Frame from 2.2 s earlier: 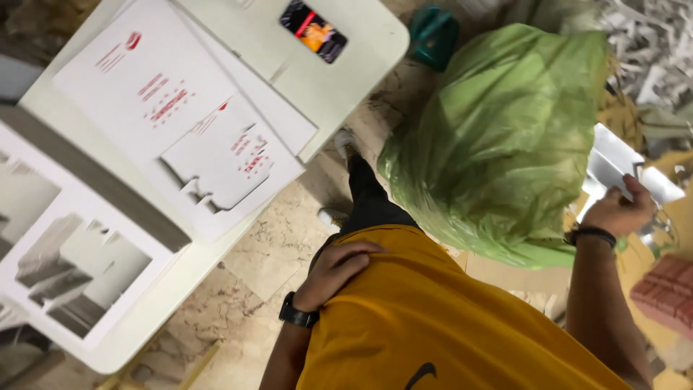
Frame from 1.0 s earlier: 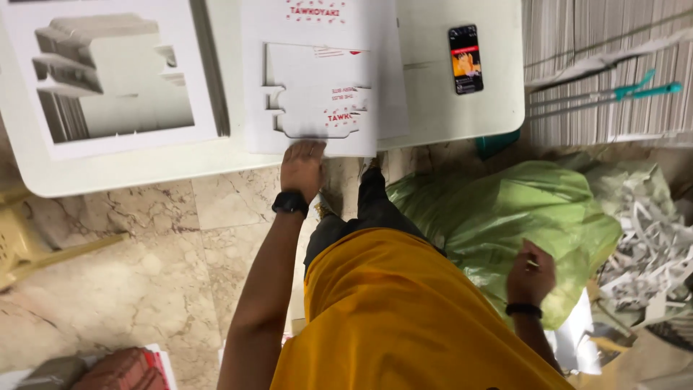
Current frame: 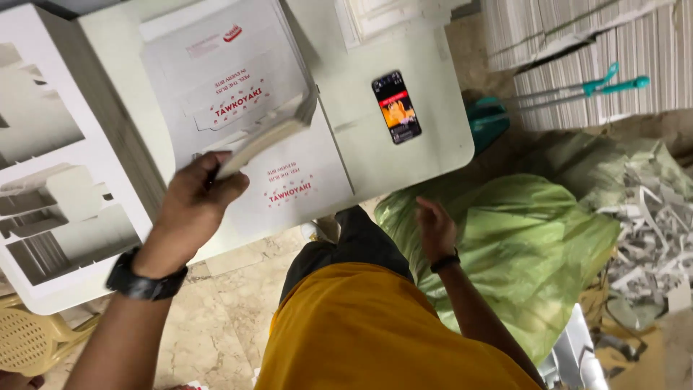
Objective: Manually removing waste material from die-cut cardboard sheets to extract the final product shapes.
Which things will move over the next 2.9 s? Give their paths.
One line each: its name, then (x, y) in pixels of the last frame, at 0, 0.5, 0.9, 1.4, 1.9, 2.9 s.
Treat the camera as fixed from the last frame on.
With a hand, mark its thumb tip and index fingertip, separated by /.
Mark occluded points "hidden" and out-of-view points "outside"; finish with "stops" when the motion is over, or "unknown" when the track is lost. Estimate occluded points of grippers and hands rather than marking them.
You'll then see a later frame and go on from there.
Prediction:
stack of white die-cut cardboard sheets with red Tawkoyaki print: (233, 100) (238, 75) (282, 32) (291, 83) (285, 92) (246, 49)
left hand: (245, 181)/(241, 166) (76, 90)/(84, 57) outside/(48, 34) (148, 261)/(85, 208) (173, 265)/(109, 203) (155, 178)/(148, 171)
right hand: (420, 211)/(418, 200) (338, 184)/(344, 121) (358, 142)/(351, 125) (340, 124)/(339, 107) (348, 120)/(357, 124) (319, 146)/(317, 102)

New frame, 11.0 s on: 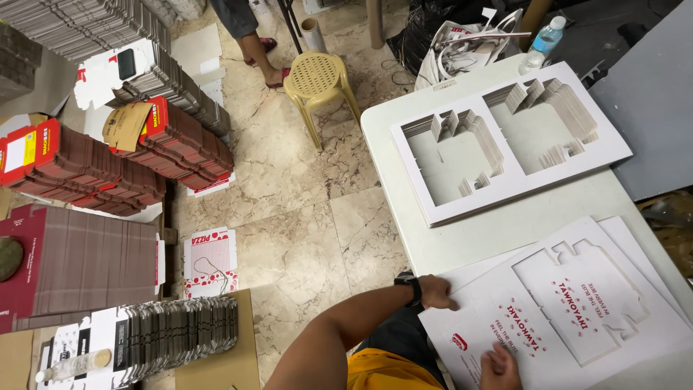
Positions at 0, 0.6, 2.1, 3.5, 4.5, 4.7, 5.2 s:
stack of white die-cut cardboard sheets with red Tawkoyaki print: (552, 312) (564, 317) (551, 319) (539, 308) (545, 306) (550, 307) (551, 304)
left hand: (460, 309)/(442, 303) (450, 303)/(446, 303) (444, 322)/(440, 314) (438, 304)/(419, 302) (444, 298)/(418, 299) (446, 297)/(431, 299) (451, 301)/(438, 305)
right hand: (484, 356)/(493, 345) (455, 318)/(453, 340) (445, 317)/(453, 334) (495, 327)/(488, 339) (452, 313)/(452, 341) (446, 316)/(447, 337) (450, 310)/(454, 335)

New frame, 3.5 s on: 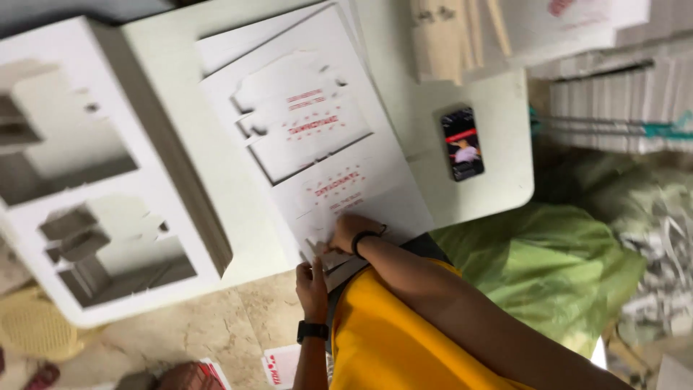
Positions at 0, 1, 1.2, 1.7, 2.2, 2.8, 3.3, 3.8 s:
stack of white die-cut cardboard sheets with red Tawkoyaki print: (318, 157) (314, 160) (315, 157) (308, 171) (300, 172) (302, 168) (300, 176) (288, 173)
left hand: (315, 257)/(314, 268) (309, 249)/(313, 260) (307, 256)/(311, 260) (307, 267)/(314, 267) (307, 259)/(309, 267) (316, 257)/(312, 262) (312, 257)/(312, 266) (314, 274)/(321, 284)
right hand: (329, 250)/(341, 252) (320, 261)/(348, 260) (326, 255)/(346, 250) (319, 254)/(344, 251) (314, 260)/(342, 256) (326, 249)/(345, 248) (315, 263)/(344, 257) (319, 243)/(347, 239)

